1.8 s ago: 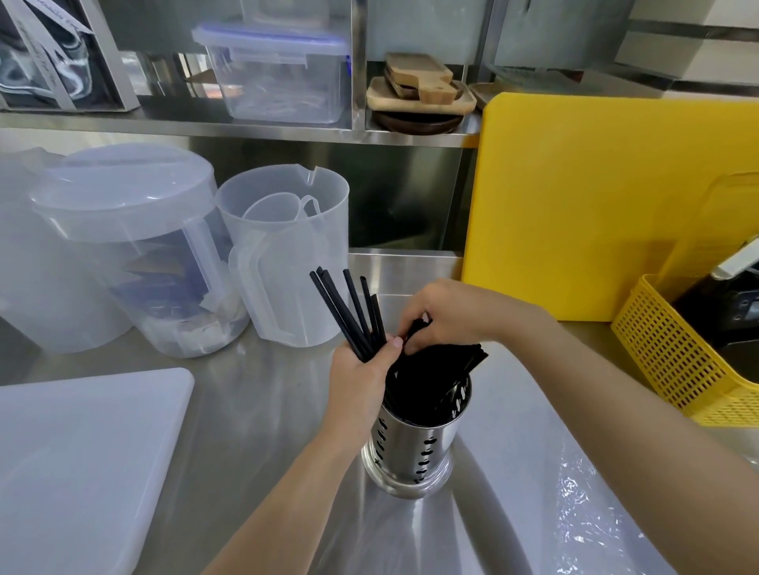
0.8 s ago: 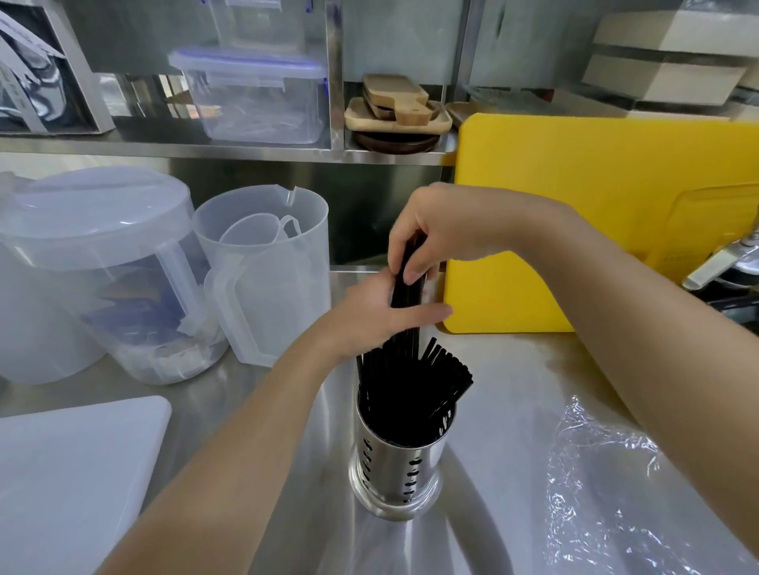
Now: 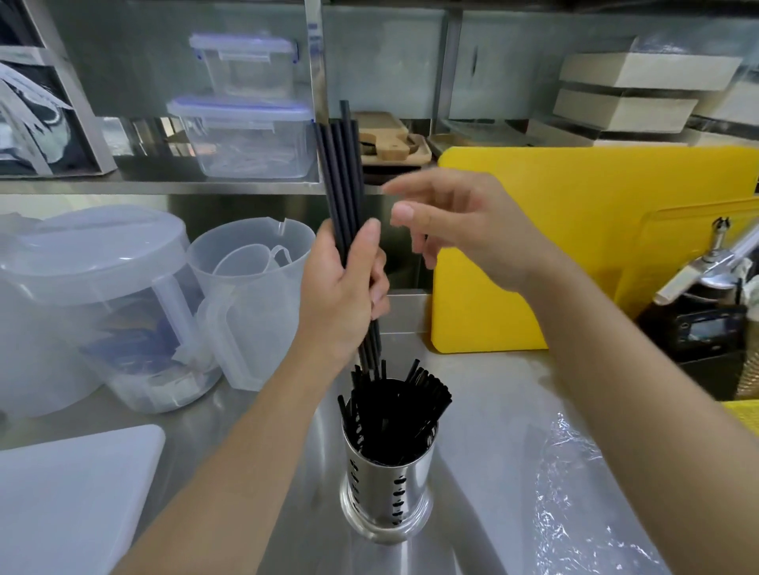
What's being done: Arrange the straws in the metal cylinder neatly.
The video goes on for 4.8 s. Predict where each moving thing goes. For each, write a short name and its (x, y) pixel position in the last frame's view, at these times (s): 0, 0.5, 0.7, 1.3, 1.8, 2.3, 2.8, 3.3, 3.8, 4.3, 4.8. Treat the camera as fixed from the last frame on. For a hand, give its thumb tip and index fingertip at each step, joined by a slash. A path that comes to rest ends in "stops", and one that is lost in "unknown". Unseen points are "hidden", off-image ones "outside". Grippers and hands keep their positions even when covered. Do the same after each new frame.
bunch of black straws: (352, 237) (390, 370) (390, 374) (395, 392) (402, 400) (409, 404) (415, 380) (365, 404) (327, 319) (371, 363) hidden
left hand: (375, 224)/(377, 240) (420, 347)/(422, 359) (425, 361)/(424, 365) (430, 378)/(428, 382) (425, 376)/(434, 402) (422, 380)/(448, 404) (422, 382)/(439, 405) (351, 272)/(415, 325) (345, 255)/(337, 297) (405, 363)/(392, 371) (387, 349)/(397, 354)
right hand: (390, 210)/(380, 195) (394, 306)/(392, 331) (391, 311)/(391, 341) (391, 331)/(395, 347) (386, 346)/(381, 349) (382, 349)/(380, 356) (393, 326)/(396, 341) (339, 379)/(333, 377) (458, 319)/(450, 294) (448, 344)/(438, 338) (455, 355)/(450, 362)

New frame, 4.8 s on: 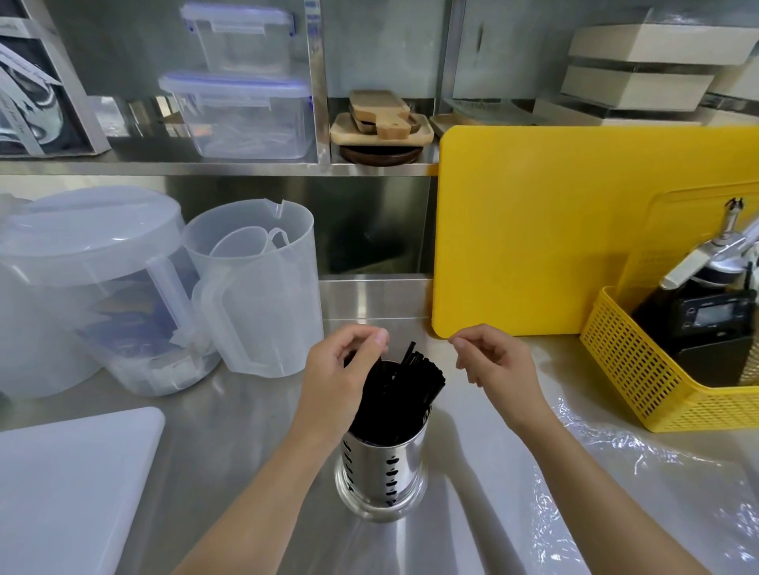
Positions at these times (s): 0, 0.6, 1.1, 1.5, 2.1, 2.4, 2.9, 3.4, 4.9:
bunch of black straws: hidden (421, 379) (411, 374) (408, 371) (442, 301) (440, 335) (406, 352) (396, 357) (393, 374)
left hand: (385, 333)/(395, 338) (368, 332)/(382, 327) (361, 336)/(372, 338) (356, 335)/(368, 340) (433, 311)/(411, 259) (495, 351)/(492, 334) (447, 342)/(449, 331) (435, 352)/(440, 348) (434, 375)/(438, 368)
right hand: (454, 340)/(449, 347) (418, 380)/(412, 355) (387, 353)/(392, 351) (388, 349)/(391, 354) (463, 199)/(463, 218) (442, 201)/(445, 219) (427, 268)/(416, 295) (417, 274)/(426, 315) (443, 279)/(434, 298)

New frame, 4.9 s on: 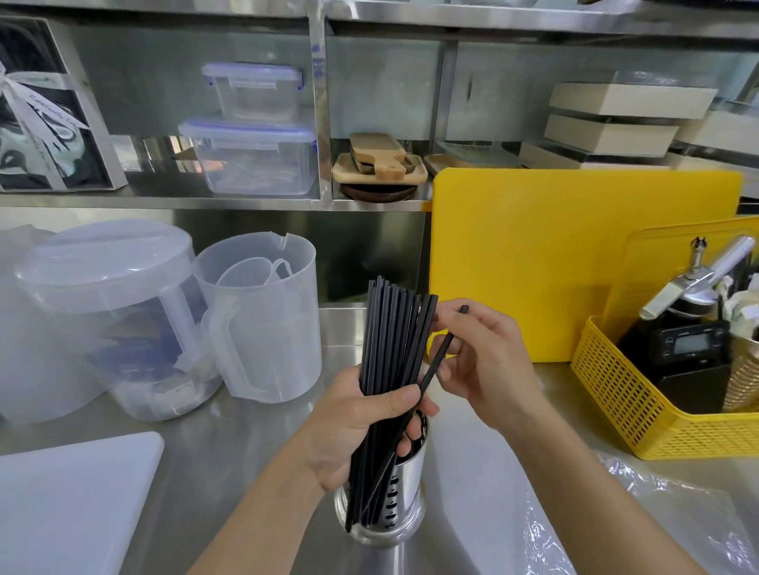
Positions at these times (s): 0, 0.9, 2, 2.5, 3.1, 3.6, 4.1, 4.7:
bunch of black straws: (388, 397) (394, 415) (359, 413) (356, 365) (334, 358) (386, 407) (388, 417) (391, 427)
left hand: (425, 398)/(429, 392) (435, 418)/(447, 416) (385, 366)/(404, 376) (371, 321)/(391, 323) (369, 325)/(370, 319) (420, 390)/(440, 387) (417, 407)/(436, 392) (417, 415)/(443, 407)
right hand: (433, 310)/(425, 327) (429, 340)/(444, 366) (564, 256)/(549, 261) (391, 386)/(369, 367) (421, 352)/(417, 329) (396, 326)/(378, 348) (395, 346)/(388, 337) (393, 352)/(390, 348)

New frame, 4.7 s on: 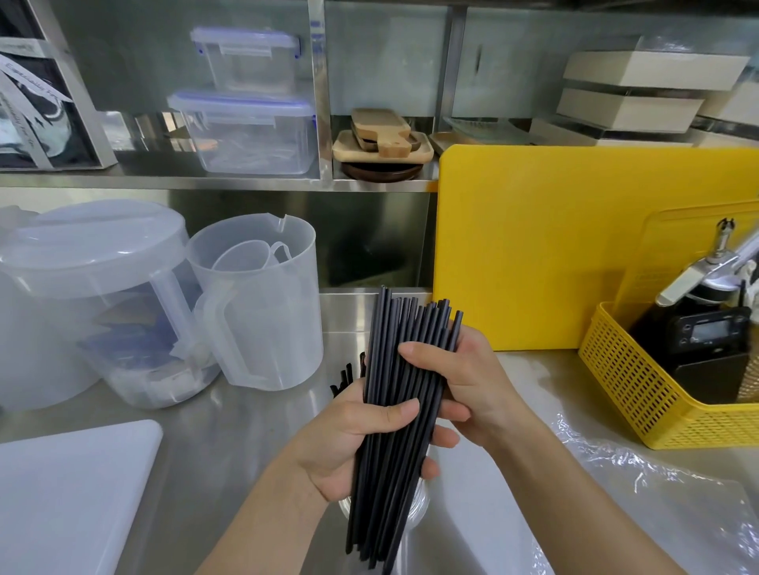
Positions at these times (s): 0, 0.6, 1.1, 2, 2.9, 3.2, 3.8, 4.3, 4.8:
bunch of black straws: (397, 421) (396, 426) (389, 430) (338, 356) (370, 384) (445, 262) (402, 361) (397, 372) (394, 380)
left hand: (425, 408)/(452, 401) (429, 406)/(446, 394) (426, 428)/(449, 401) (366, 312)/(398, 320) (393, 326)/(383, 329) (347, 290)/(364, 317) (440, 376)/(436, 389) (436, 391)/(438, 383) (433, 395)/(440, 382)
right hand: (398, 341)/(396, 336) (393, 350)/(393, 346) (408, 321)/(396, 330) (383, 372)/(399, 393) (333, 374)/(318, 362) (444, 205)/(434, 224) (385, 280)/(380, 295) (396, 284)/(399, 298) (390, 288)/(392, 298)

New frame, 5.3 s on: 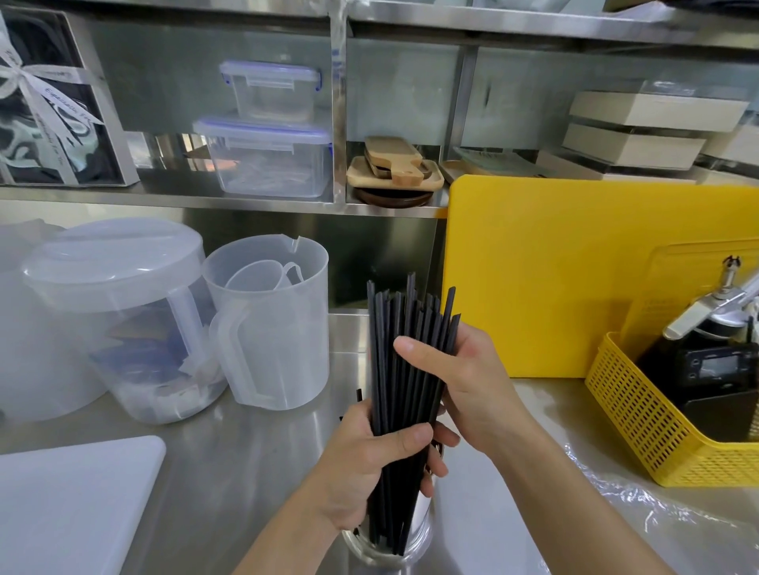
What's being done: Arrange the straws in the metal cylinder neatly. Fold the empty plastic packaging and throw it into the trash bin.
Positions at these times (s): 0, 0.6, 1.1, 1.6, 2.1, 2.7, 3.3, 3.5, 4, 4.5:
bunch of black straws: (404, 413) (407, 431) (400, 435) (406, 432) (456, 331) (401, 417) hidden hidden hidden hidden
left hand: (437, 429)/(447, 415) (446, 446)/(457, 432) (434, 450)/(455, 430) (450, 468)/(435, 461) (315, 359)/(312, 338) (410, 453)/(371, 364) (408, 437)/(394, 380) (393, 415)/(376, 358) (474, 453)/(450, 368) outside/(557, 528)
right hand: (392, 340)/(394, 334) (386, 366)/(382, 352) (385, 372)/(385, 363) (378, 366)/(389, 355) (428, 282)/(450, 287) (402, 372)/(403, 355) (378, 387)/(364, 362) (397, 378)/(392, 330) (531, 438)/(547, 365) outside

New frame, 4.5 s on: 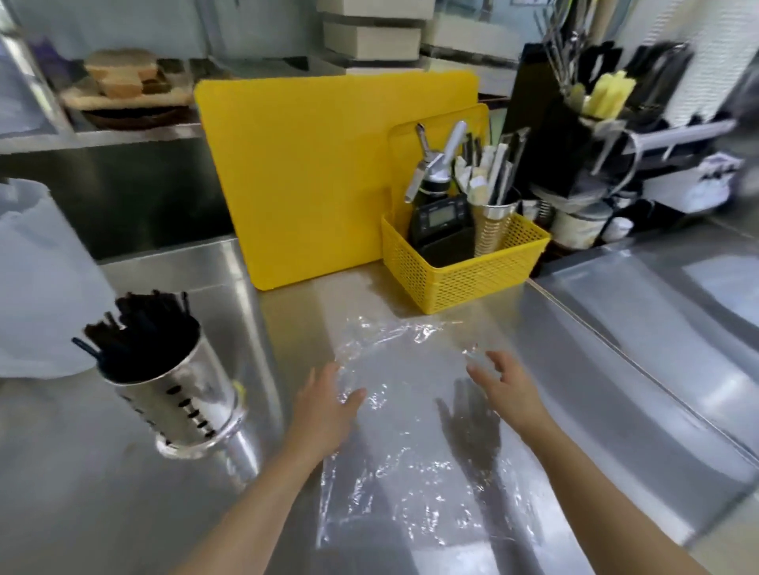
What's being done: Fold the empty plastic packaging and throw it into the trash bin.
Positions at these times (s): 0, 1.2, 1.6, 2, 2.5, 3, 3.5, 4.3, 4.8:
clear plastic packaging: (417, 433) (410, 421) (397, 454) (407, 460) (400, 395) (386, 402) (384, 454) (349, 411) (349, 424)
left hand: (363, 388)/(339, 365) (331, 397)/(331, 397) (296, 410)/(305, 407) (325, 394)/(345, 397) (307, 357)/(321, 379) (352, 401)/(341, 392) (326, 416)/(344, 420) (334, 423)/(342, 391) (314, 427)/(309, 429)
right hand: (467, 366)/(483, 352) (485, 405)/(471, 391) (501, 419)/(495, 420) (439, 403)/(421, 376) (430, 389)/(441, 388) (429, 394)/(424, 387) (458, 415)/(449, 419) (372, 396)/(376, 391) (378, 410)/(380, 408)

